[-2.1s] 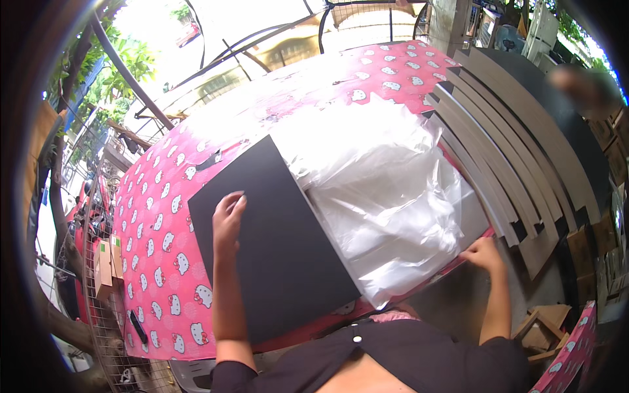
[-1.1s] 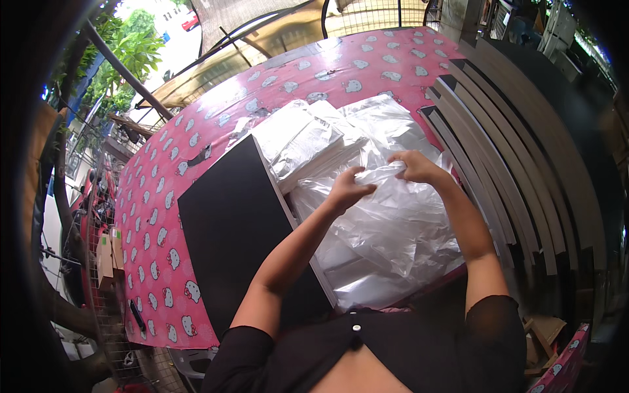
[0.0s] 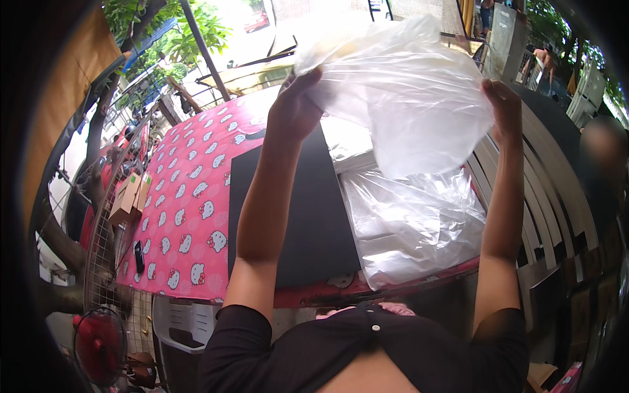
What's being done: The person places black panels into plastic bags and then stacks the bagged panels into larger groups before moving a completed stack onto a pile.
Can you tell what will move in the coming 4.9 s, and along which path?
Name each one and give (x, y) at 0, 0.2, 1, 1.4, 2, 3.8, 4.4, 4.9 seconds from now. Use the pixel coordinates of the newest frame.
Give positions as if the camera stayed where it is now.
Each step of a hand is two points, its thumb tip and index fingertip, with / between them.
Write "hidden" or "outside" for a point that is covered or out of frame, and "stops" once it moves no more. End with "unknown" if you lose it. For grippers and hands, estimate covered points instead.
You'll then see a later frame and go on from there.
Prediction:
clear plastic bag: (408, 93) (397, 89) (297, 243) (357, 228) (373, 199) (275, 257) (306, 326) (302, 310)
left hand: (319, 70)/(327, 54) (288, 73)/(294, 62) (186, 170)/(182, 140) (277, 174)/(275, 176) (269, 166)/(264, 167) (154, 259)/(173, 240) (186, 315)/(207, 294) (214, 325)/(237, 310)
right hand: (478, 83)/(477, 81) (488, 72)/(483, 69) (464, 206)/(488, 167) (367, 191)/(379, 179) (358, 184)/(342, 154) (338, 253)/(335, 246) (381, 288)/(372, 285) (389, 293)/(383, 293)

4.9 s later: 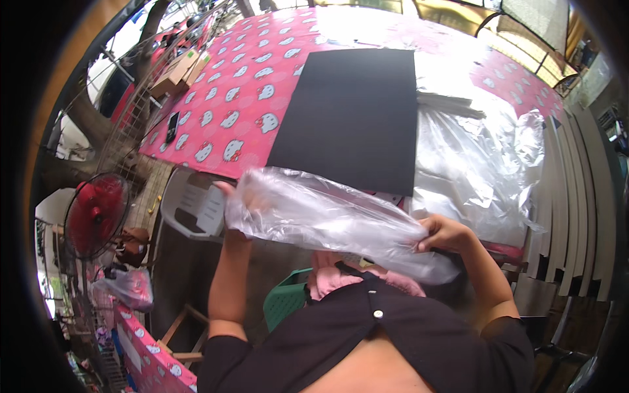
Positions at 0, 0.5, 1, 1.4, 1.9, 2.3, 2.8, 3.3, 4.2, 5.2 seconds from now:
clear plastic bag: (334, 218) (340, 176) (333, 165) (322, 164) outside outside outside outside (334, 55) (248, 104)
black panel with white back: (352, 118) (352, 118) (352, 118) (357, 109) outside outside outside outside (350, 104) (249, 107)
left hand: (239, 199)/(272, 190) (270, 176)/(270, 173) (266, 168)/(265, 171) (256, 155)/(258, 142) outside outside outside outside (281, 118)/(282, 104) (175, 154)/(178, 147)
right hand: (430, 234)/(424, 231) (411, 193)/(423, 188) (405, 185)/(412, 180) (407, 193)/(405, 184) outside outside outside outside (416, 141)/(431, 122) (290, 177)/(293, 177)

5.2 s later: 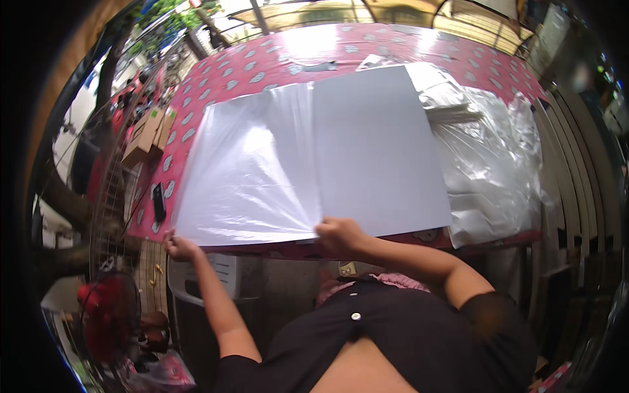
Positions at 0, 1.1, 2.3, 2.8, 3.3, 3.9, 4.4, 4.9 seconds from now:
clear plastic bag: (486, 162) (496, 177) (454, 142) (480, 169) (491, 155) (530, 178) (467, 167) (467, 194)
left hand: (175, 237)/(175, 229) (465, 201)/(475, 192) (453, 117)/(443, 84) (426, 94)/(428, 77) (405, 56)/(399, 47) (441, 121)/(440, 122) (342, 108)/(357, 109) (330, 143)/(359, 136)
right hand: (324, 237)/(326, 235) (518, 182)/(517, 168) (542, 180)/(552, 169) (535, 134)/(540, 131) (578, 152)/(579, 152) (612, 202)/(605, 195) (545, 204)/(538, 197) (539, 206)/(537, 216)

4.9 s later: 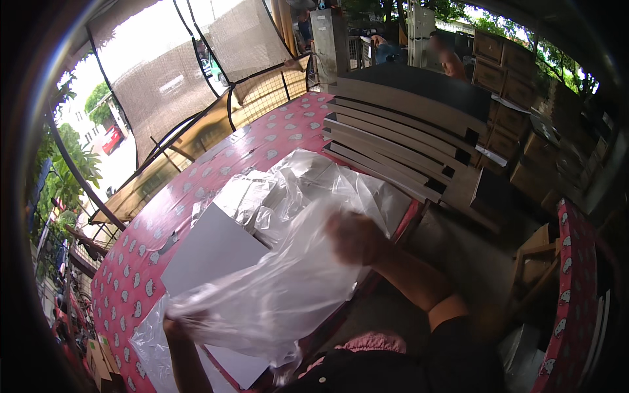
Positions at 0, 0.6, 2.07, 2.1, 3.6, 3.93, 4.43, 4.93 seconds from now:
clear plastic bag: (275, 290) (267, 303) (288, 357) (285, 355) (61, 212) (75, 194) (115, 221) (130, 224)
black panel with white back: (216, 260) (216, 260) (216, 260) (216, 260) (121, 255) (120, 239) (127, 222) (153, 238)
left hand: (180, 327)/(192, 309) (176, 321)/(192, 309) (244, 392)/(251, 389) (238, 392)/(244, 390) unknown
right hand: (349, 228)/(353, 237) (348, 266)/(340, 269) (331, 306)/(330, 306) (328, 301)/(327, 300) (178, 133)/(172, 132) (135, 111)/(134, 101) (181, 172)/(178, 165) (199, 188)/(206, 172)

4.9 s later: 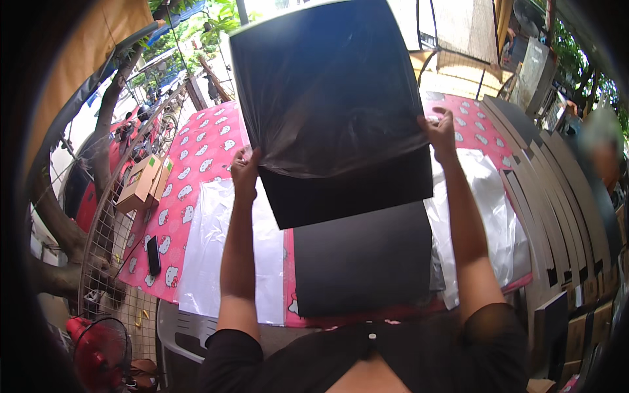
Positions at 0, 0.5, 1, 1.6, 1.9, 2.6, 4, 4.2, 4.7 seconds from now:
clear plastic bag: (329, 93) (355, 207) (367, 263) (231, 234) (236, 243) (230, 242) stops
black panel with white back: (339, 123) (364, 254) (370, 270) (231, 241) (235, 248) (229, 246) stops
clear plastic bag: hidden hidden (472, 230) (472, 230) (472, 230) (472, 230) (542, 189) (508, 207) (469, 165)
left hand: (257, 152)/(255, 149) (287, 258)/(271, 236) (295, 349)/(286, 332) (169, 287)/(173, 285) (181, 294)/(180, 289) (448, 253)/(427, 223) (521, 188)/(520, 182) (490, 194)/(481, 182) (339, 153)/(310, 139)
right hand: (420, 121)/(432, 113) (442, 243)/(440, 227) (472, 312)/(470, 298) (285, 310)/(288, 296) (348, 305)/(350, 291) (526, 256)/(525, 260) (585, 179)/(599, 152) (523, 177)/(537, 147) (555, 136)/(559, 134)

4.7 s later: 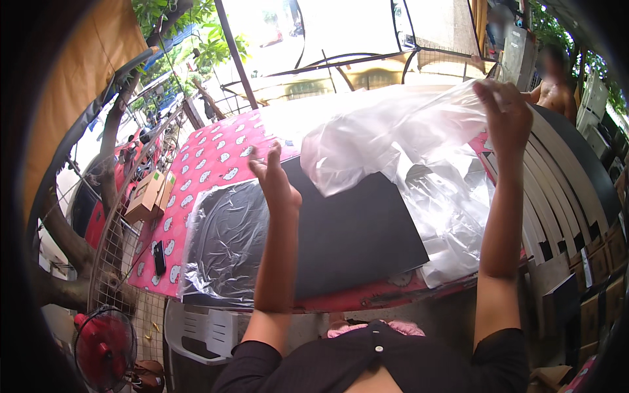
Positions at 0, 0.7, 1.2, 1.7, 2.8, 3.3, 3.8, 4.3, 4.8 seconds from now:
clear plastic bag: (393, 133) (340, 176) (309, 199) (330, 238) (311, 233) (329, 263) (278, 306) (319, 316) (352, 300)
left hand: (290, 143)/(273, 137) (283, 221)/(274, 198) (278, 271)/(266, 250) (262, 248)/(261, 247) (207, 193)/(214, 187) (253, 283)/(260, 277) (156, 339)/(173, 316) (212, 308)/(236, 287) (236, 278)/(273, 280)
right hand: (473, 86)/(478, 83) (554, 178)/(553, 170) (425, 183)/(427, 150) (315, 303)/(299, 288) (361, 170)/(365, 167) (395, 196)/(387, 190) (380, 244)/(369, 244) (426, 298)/(413, 296) (440, 300)/(433, 298)

